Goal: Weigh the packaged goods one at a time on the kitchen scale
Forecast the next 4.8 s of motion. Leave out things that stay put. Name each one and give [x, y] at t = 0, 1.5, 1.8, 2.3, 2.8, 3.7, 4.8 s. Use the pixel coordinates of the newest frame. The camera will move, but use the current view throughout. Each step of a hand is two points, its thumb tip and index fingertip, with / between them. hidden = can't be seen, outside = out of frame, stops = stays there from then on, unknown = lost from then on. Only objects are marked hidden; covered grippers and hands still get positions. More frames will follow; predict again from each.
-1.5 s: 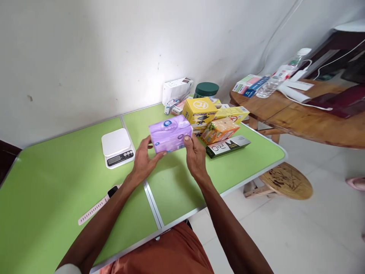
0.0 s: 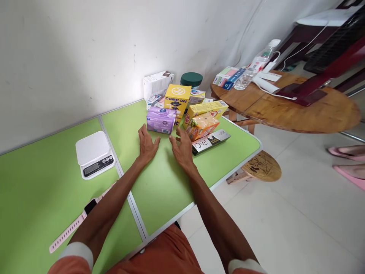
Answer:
slim black and white box: [210, 142] [106, 146] [95, 148] [93, 148] stops
left hand: [159, 137]/[147, 123] [97, 158]/[85, 144] [87, 157]/[79, 148] [57, 162]/[69, 150] [63, 160]/[77, 155] [61, 161]/[79, 156] [71, 158]/[80, 157]
right hand: [171, 135]/[174, 126] [121, 145]/[121, 136] [105, 144]/[107, 136] [113, 141]/[115, 139] [113, 143]/[115, 141] [112, 145]/[114, 142] [111, 145]/[113, 143]

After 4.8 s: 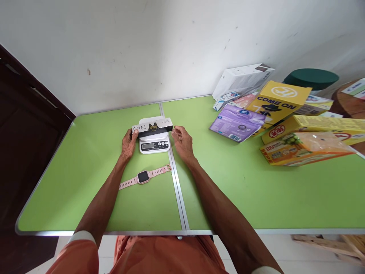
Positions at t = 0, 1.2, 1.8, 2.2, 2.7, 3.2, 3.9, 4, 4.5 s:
slim black and white box: [152, 127] [99, 132] [103, 129] [100, 118] [98, 113] stops
orange snack pack: [305, 148] [305, 148] [305, 148] [305, 148] [305, 148] [305, 148] [287, 146] [273, 145] [254, 154]
left hand: [136, 129]/[138, 131] [86, 133]/[87, 132] [104, 132]/[94, 127] [104, 120]/[94, 117] [108, 118]/[92, 108] [168, 131]/[162, 114] [266, 170]/[253, 134] [264, 167]/[250, 131] [240, 166]/[231, 146]
right hand: [170, 130]/[170, 129] [111, 136]/[111, 130] [110, 140]/[110, 132] [128, 145]/[123, 139] [223, 146]/[228, 140] [319, 156]/[347, 163] [329, 149]/[282, 152] [308, 148]/[271, 149] [264, 157]/[248, 159]

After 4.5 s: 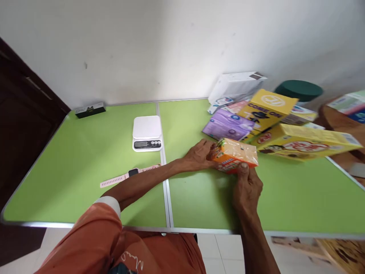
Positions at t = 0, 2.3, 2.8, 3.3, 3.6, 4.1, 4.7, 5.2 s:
orange snack pack: [234, 155] [138, 120] stops
left hand: [222, 166]/[215, 147] [130, 131]/[132, 124] [131, 131]/[133, 125] [131, 131]/[133, 126] [133, 131]/[132, 126] [136, 133]/[133, 126] stops

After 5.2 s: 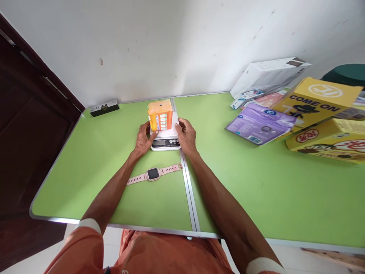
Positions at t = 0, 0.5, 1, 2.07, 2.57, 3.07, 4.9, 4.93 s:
purple tissue pack: [260, 123] [260, 123] [260, 123] [260, 123] [260, 123] [260, 123] [257, 116] [256, 116]
orange snack pack: [160, 116] [161, 115] [162, 118] [102, 129] [96, 118] [91, 112] stops
yellow cream puff box: [328, 140] [328, 140] [328, 140] [328, 140] [328, 140] [328, 140] [358, 132] [358, 132]
right hand: [175, 124]/[175, 120] [175, 121]/[170, 116] [166, 124]/[164, 124] [103, 134]/[107, 131] [117, 148]/[117, 143] [151, 147]/[147, 144] unknown

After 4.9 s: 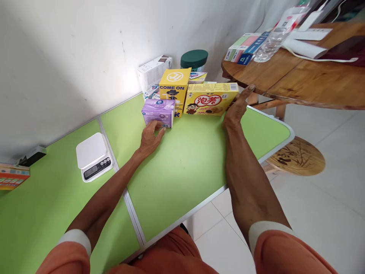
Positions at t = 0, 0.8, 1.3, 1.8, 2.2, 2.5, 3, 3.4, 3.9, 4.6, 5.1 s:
purple tissue pack: [159, 112] [156, 110] [155, 107] [138, 121] [135, 147] [110, 164] [71, 158] [81, 149] stops
yellow cream puff box: [211, 98] [210, 103] [209, 105] [206, 108] stops
left hand: [163, 128]/[162, 127] [163, 123]/[151, 105] [166, 113]/[151, 103] [138, 126]/[130, 120] [131, 154]/[128, 141] [98, 168]/[100, 153] [55, 164]/[55, 150] [70, 158]/[65, 143] [71, 166]/[71, 155] [71, 166]/[78, 157] [72, 166]/[82, 159]

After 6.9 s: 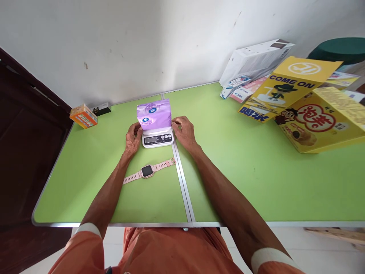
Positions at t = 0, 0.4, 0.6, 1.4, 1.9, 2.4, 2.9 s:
purple tissue pack: [154, 115] [154, 115] [154, 115] [154, 115] [154, 115] [155, 116] [124, 111]
left hand: [143, 127]/[142, 125] [142, 126]/[142, 125] [143, 126]/[142, 125] [144, 126]/[142, 126] [142, 127]/[140, 120] [157, 127]/[146, 114] [129, 124]/[116, 115]
right hand: [172, 124]/[170, 125] [172, 124]/[170, 125] [172, 124]/[170, 125] [172, 123]/[169, 125] [170, 120]/[168, 114] [171, 125]/[166, 119] [146, 121]/[139, 114]

